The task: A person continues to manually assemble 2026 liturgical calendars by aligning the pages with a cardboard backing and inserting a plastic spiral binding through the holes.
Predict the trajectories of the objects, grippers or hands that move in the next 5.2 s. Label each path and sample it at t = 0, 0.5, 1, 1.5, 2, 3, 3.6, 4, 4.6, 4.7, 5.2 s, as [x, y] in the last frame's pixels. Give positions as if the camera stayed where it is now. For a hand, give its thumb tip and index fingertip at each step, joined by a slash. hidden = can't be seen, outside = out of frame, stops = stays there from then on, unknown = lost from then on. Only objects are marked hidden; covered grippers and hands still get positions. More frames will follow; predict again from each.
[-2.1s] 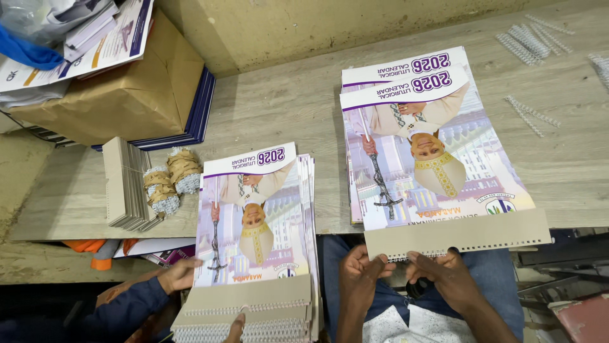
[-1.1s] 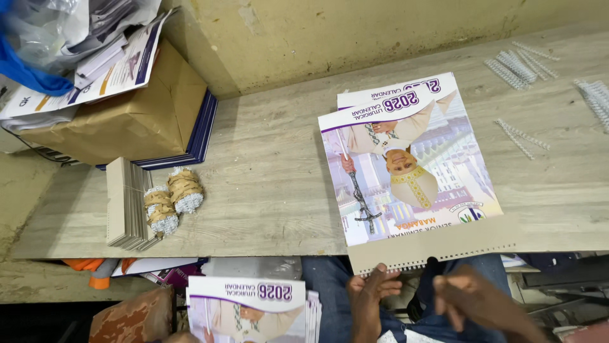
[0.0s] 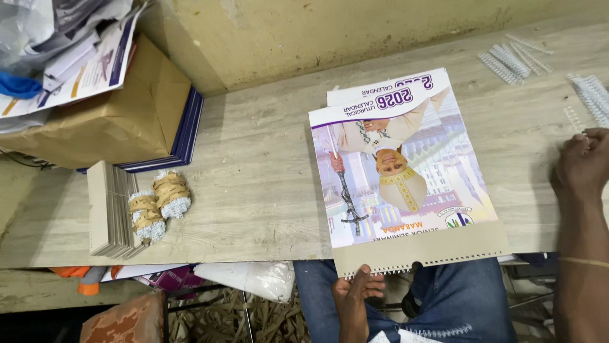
2026 calendar with cardboard backing: [400, 179] [397, 180] [398, 177] [397, 176] [393, 175] [388, 176] [347, 184] [262, 155] [257, 132] stops
2026 calendar page set: [388, 86] [388, 86] [388, 86] [388, 86] [388, 86] [388, 86] [388, 86] [388, 86] [388, 86] [388, 86] [407, 153]
white spiral binding: [575, 122] [574, 210] [486, 268] [458, 271] [453, 258] [433, 260] [378, 273] [280, 209] [281, 180] stops
left hand: [366, 266]/[380, 278] [364, 266]/[374, 281] [404, 262]/[413, 274] [397, 261]/[412, 268] [415, 263]/[414, 267] [410, 261]/[412, 272] [295, 267]/[285, 264] [228, 214]/[228, 215] [339, 209]/[334, 206] [408, 249]/[396, 218] [428, 246]/[417, 232]
right hand: [595, 132]/[590, 136] [562, 210]/[551, 212] [454, 276]/[451, 298] [432, 272]/[428, 269] [428, 264]/[429, 287] [455, 248]/[450, 271] [390, 276]/[378, 306] [282, 205]/[284, 210] [300, 298]/[287, 300] outside [416, 312]/[395, 308]

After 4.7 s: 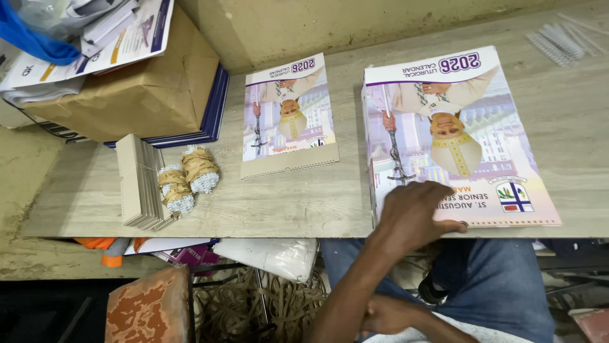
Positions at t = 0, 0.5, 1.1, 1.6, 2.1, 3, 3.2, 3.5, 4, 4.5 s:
2026 calendar page set: [449, 136] [463, 134] [465, 134] [455, 134] [458, 136] [455, 134] [462, 134] [460, 136] [463, 134] [467, 140]
left hand: [461, 230]/[446, 199] [477, 230]/[464, 215] [460, 208]/[468, 190] [456, 214]/[472, 212] [484, 225]/[478, 216] [478, 225]/[470, 221] [471, 215]/[468, 217] [463, 216]/[471, 212] [477, 221]/[474, 222] [496, 258]/[496, 239]
right hand: [361, 328]/[353, 333] [461, 297]/[435, 293] [515, 238]/[510, 223] [504, 229]/[495, 214] [514, 221]/[507, 219] [508, 214]/[507, 208] [505, 223]/[509, 218] [495, 257]/[493, 228] [522, 249]/[547, 217] [461, 250]/[462, 227]

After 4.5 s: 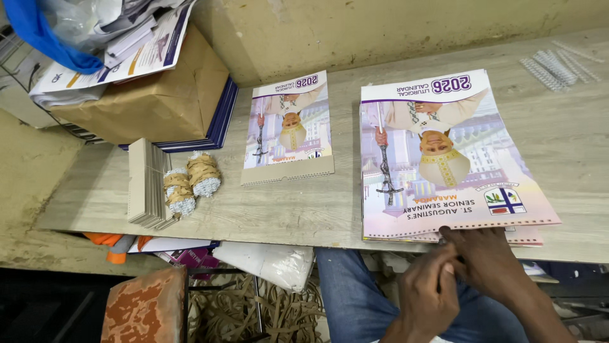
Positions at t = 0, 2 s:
2026 calendar page set: [445, 155] [437, 168]
left hand: [456, 266]/[458, 249] [380, 249]/[388, 252]
right hand: [441, 262]/[443, 240] [585, 233]/[586, 190]

